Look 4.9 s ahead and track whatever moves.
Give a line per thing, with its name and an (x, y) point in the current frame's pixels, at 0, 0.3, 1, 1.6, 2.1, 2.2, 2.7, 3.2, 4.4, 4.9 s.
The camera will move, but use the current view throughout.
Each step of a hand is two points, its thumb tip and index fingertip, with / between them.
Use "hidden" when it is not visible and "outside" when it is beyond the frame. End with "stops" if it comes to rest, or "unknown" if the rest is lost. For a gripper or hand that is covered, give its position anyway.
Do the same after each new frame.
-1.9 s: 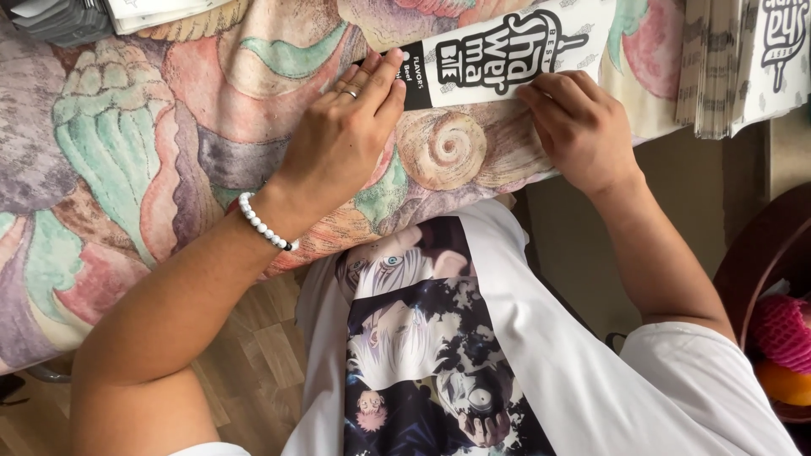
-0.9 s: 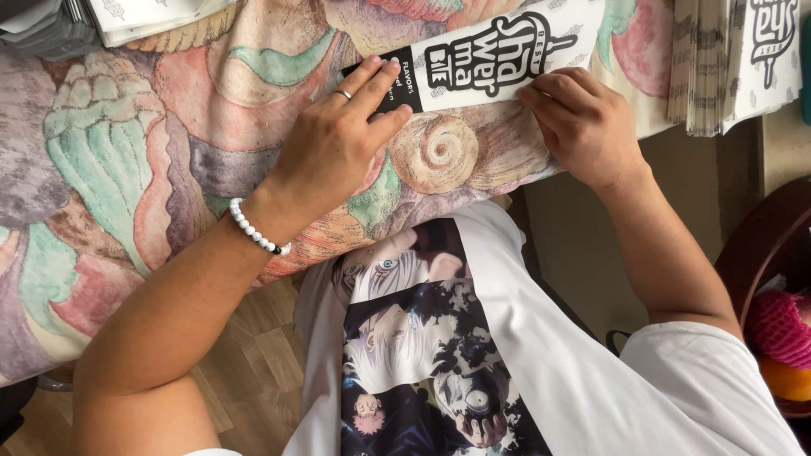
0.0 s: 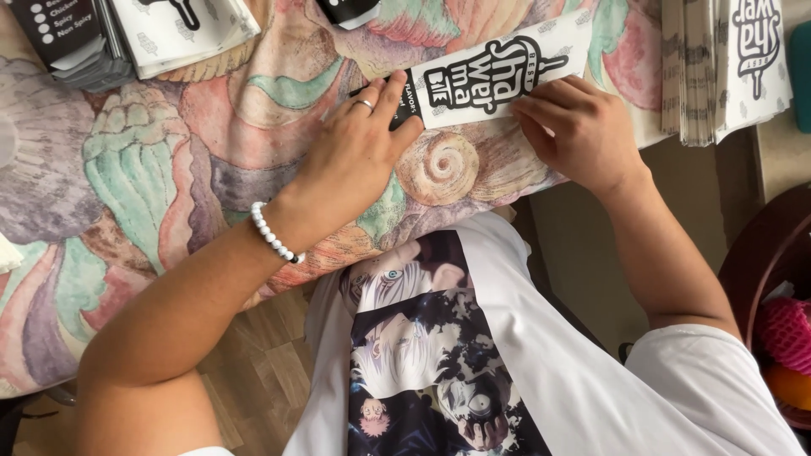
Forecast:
black and white shawarma paper wrapper: (475, 80) (472, 78) (472, 79) (469, 80) (472, 78) (473, 76) (474, 75) (468, 76) (471, 78) (459, 72)
left hand: (393, 133)/(397, 137) (386, 139)/(404, 131) (369, 142)/(430, 112) (398, 126)/(416, 120) (396, 127)/(423, 113) (402, 124)/(422, 110) (408, 120)/(425, 111) (396, 133)/(462, 109) (397, 87)/(378, 68) (399, 71)/(373, 67)
right hand: (516, 108)/(513, 106) (445, 92)/(427, 74) (580, 8)/(575, 29) (549, 108)/(526, 106) (550, 109)/(531, 105) (546, 110)/(531, 107) (466, 66)/(443, 50) (553, 55)/(532, 55) (573, 112)/(563, 93) outside

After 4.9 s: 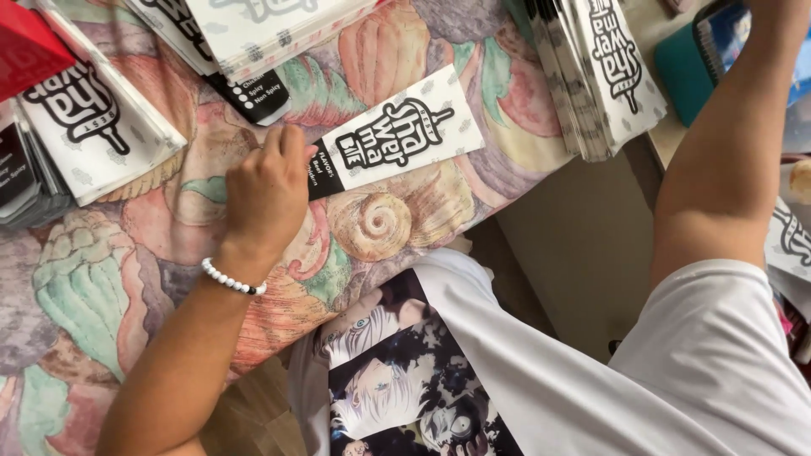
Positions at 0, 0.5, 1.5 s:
left hand: (321, 150)/(298, 151) (328, 155)/(308, 153) (306, 138)/(307, 143)

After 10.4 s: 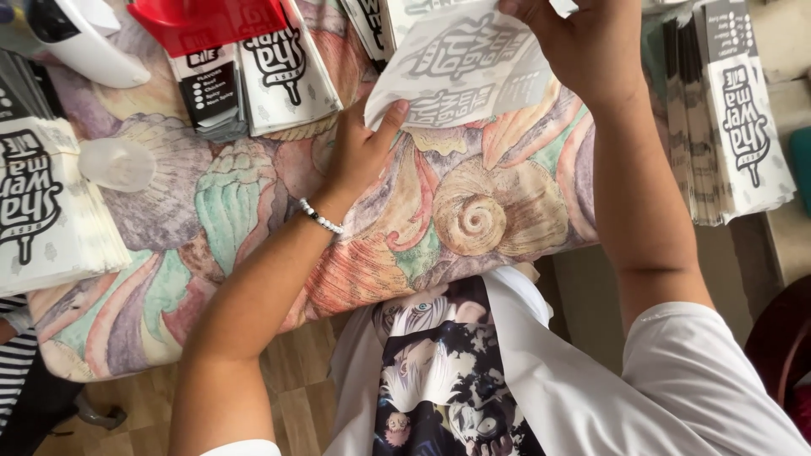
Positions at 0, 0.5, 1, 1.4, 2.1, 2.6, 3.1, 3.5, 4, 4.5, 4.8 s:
black and white shawarma paper wrapper: (466, 66) (484, 157) (476, 195) (472, 199) (470, 198) (469, 199) (470, 199) stops
left hand: (404, 107)/(411, 87) (400, 198)/(405, 163) (397, 141)/(406, 122) (394, 135)/(393, 136) (398, 137)/(397, 140) (403, 145)/(391, 145) (371, 145)/(371, 124) (409, 170)/(425, 136) (410, 172)/(423, 140) (409, 170)/(425, 140) (398, 167)/(447, 132)

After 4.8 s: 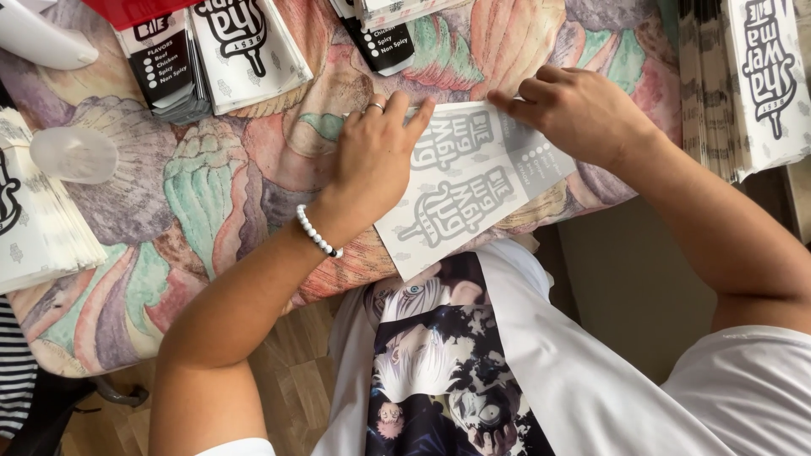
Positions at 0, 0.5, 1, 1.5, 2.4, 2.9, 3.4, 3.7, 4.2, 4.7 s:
black and white shawarma paper wrapper: (465, 171) (468, 172) (466, 169) (466, 172) (462, 171) (460, 171) (465, 172) (466, 170) (469, 168) (482, 49)
left hand: (378, 142)/(429, 99) (395, 148)/(431, 104) (408, 140)/(442, 105) (416, 141)/(447, 103) (404, 137)/(421, 107) (384, 132)/(402, 108) (400, 126)/(405, 112) (381, 134)/(406, 113) (462, 145)/(453, 91) (428, 82)/(425, 46)
right hand: (534, 109)/(492, 92) (529, 111)/(479, 91) (527, 110)/(467, 94) (553, 104)/(552, 98) (529, 125)/(512, 110) (520, 122)/(500, 105) (428, 136)/(420, 114) (545, 106)/(532, 105) (559, 103)/(544, 88) (602, 105)/outside

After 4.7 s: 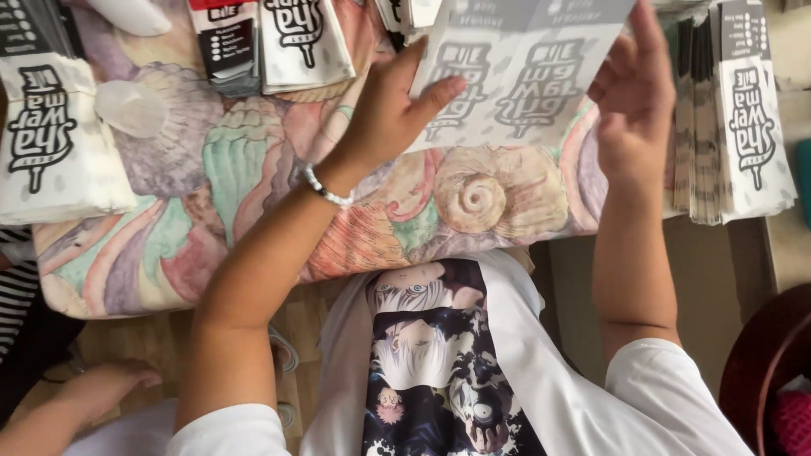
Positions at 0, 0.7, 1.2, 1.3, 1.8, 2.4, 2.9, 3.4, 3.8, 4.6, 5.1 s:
black and white shawarma paper wrapper: (513, 61) (546, 95) (503, 126) (501, 127) (504, 125) (505, 144) (497, 139) stops
left hand: (464, 82)/(466, 53) (399, 149)/(444, 114) (419, 105)/(419, 99) (414, 102)/(416, 102) (423, 120)/(421, 121) (421, 171)/(419, 171) (420, 165)/(420, 174) (425, 164)/(426, 174) (424, 161)/(429, 167) (425, 160)/(428, 165) (436, 171)/(436, 173)
right hand: (607, 121)/(634, 6) (616, 79)/(627, 63) (501, 74)/(502, 75) (497, 70)/(494, 59) (458, 191)/(453, 175) (469, 178)/(466, 176) (467, 165)/(465, 168) (485, 168)/(483, 170) (520, 169)/(518, 169) (546, 168)/(538, 164) (493, 175)/(487, 164)

